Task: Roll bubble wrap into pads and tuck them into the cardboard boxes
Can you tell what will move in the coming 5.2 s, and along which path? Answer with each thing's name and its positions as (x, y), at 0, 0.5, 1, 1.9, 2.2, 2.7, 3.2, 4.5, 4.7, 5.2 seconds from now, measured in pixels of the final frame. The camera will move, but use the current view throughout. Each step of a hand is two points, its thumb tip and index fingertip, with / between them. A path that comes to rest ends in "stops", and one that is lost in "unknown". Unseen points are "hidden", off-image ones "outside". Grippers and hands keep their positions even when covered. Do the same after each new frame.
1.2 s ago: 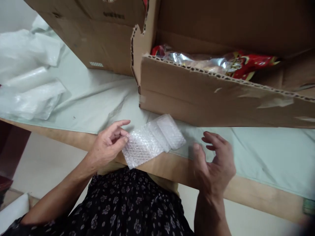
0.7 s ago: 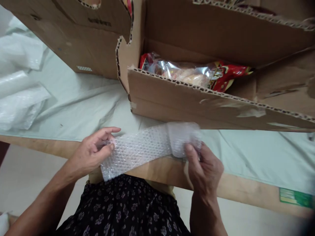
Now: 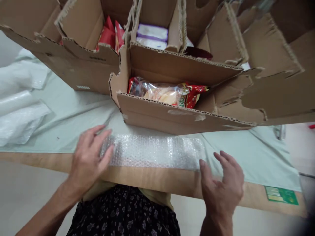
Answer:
clear bubble wrap sheet: (155, 151) (162, 152) (154, 150) (152, 162) (146, 165) (145, 161) (144, 165) (138, 176) (143, 192) (147, 191)
left hand: (115, 146)/(118, 131) (119, 160)/(128, 146) (121, 148)/(128, 140) (99, 164)/(103, 168) (102, 193)/(106, 176) (121, 173)/(125, 156) (98, 181)/(110, 171) (93, 144)/(100, 131) (107, 145)/(120, 135) (144, 188)/(156, 182)
right hand: (197, 159)/(207, 151) (204, 165)/(205, 157) (185, 145)/(183, 141) (209, 199)/(213, 205) (219, 206)/(209, 193) (177, 177)/(179, 164) (194, 199)/(185, 189) (176, 203)/(178, 183) (169, 215)/(168, 208) outside/(153, 232)

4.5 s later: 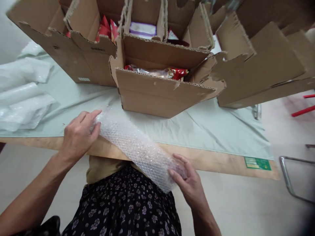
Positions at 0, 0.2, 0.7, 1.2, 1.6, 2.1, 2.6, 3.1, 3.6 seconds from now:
clear bubble wrap sheet: (138, 148) (142, 161) (145, 160) (134, 132) (128, 130) (125, 132) (125, 137) (126, 140) (126, 134)
left hand: (98, 123)/(103, 112) (110, 122)/(121, 115) (143, 155)/(152, 150) (129, 158)/(132, 141) (122, 153)/(121, 141) (119, 157)/(121, 154) (116, 155)/(119, 154) (116, 154)/(117, 145) (113, 143)/(109, 133)
right hand: (170, 168)/(172, 156) (165, 180)/(164, 178) (158, 194)/(152, 194) (166, 150)/(146, 143) (144, 155)/(141, 145) (135, 158)/(129, 149) (135, 148)/(132, 143) (133, 149)/(127, 143) (134, 141)/(132, 134)

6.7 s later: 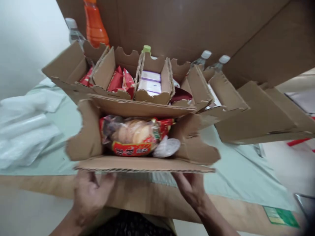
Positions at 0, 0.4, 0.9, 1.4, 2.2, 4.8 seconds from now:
cardboard box with rice cracker bag: (143, 139) (162, 146) (167, 153) (262, 182) (253, 139) hidden
cardboard box with white carton: (219, 98) (219, 98) (219, 98) (219, 98) (219, 98) (177, 150)
left hand: (115, 166)/(110, 151) (114, 173)/(104, 151) (124, 168)/(123, 153) (131, 153)/(133, 139) (133, 155)/(136, 150) (146, 173)/(130, 141)
right hand: (170, 170)/(166, 168) (174, 182)/(178, 167) unknown

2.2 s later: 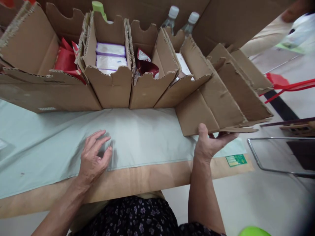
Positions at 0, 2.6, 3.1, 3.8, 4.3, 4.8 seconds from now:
cardboard box with rice cracker bag: (219, 102) hidden hidden hidden (198, 80) (198, 80)
cardboard box with white carton: (183, 73) (142, 133) (127, 113) stops
clear bubble wrap sheet: outside outside outside (38, 149) (124, 152) (139, 155)
left hand: (109, 145)/(112, 139) (119, 161)/(89, 134) outside (39, 192)/(50, 185) (111, 195)/(119, 190) (85, 159)/(84, 159)

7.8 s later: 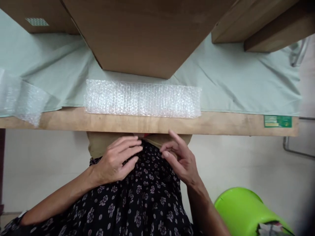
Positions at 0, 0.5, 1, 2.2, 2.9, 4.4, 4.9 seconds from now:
clear bubble wrap sheet: (143, 99) (143, 99) (145, 99) (172, 121) (150, 113) (146, 115) (150, 122)
left hand: (136, 156)/(148, 149) (131, 144)/(139, 134) (115, 122)/(119, 110) (98, 105)/(99, 104) (104, 92)/(92, 62) (98, 107)/(93, 96) (96, 111)/(94, 110)
right hand: (161, 150)/(163, 130) (165, 148)/(163, 131) (186, 117)/(183, 111) (288, 92)/(285, 93) (210, 86)/(216, 69) (195, 113)/(200, 107) (191, 123)/(193, 122)

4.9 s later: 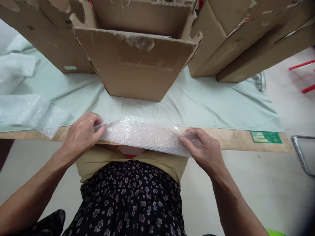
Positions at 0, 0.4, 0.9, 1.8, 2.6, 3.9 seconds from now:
clear bubble wrap sheet: (145, 136) (130, 151) (125, 158) (125, 123) (123, 125) (136, 142)
left hand: (101, 126)/(99, 125) (112, 103)/(117, 102) (124, 147)/(131, 142) (117, 141)/(118, 132) (117, 139)/(117, 131) (131, 148)/(132, 128)
right hand: (180, 137)/(182, 136) (142, 182)/(139, 157) (125, 211)/(118, 202) (135, 150)/(131, 139) (130, 144)/(125, 138) (133, 152)/(134, 124)

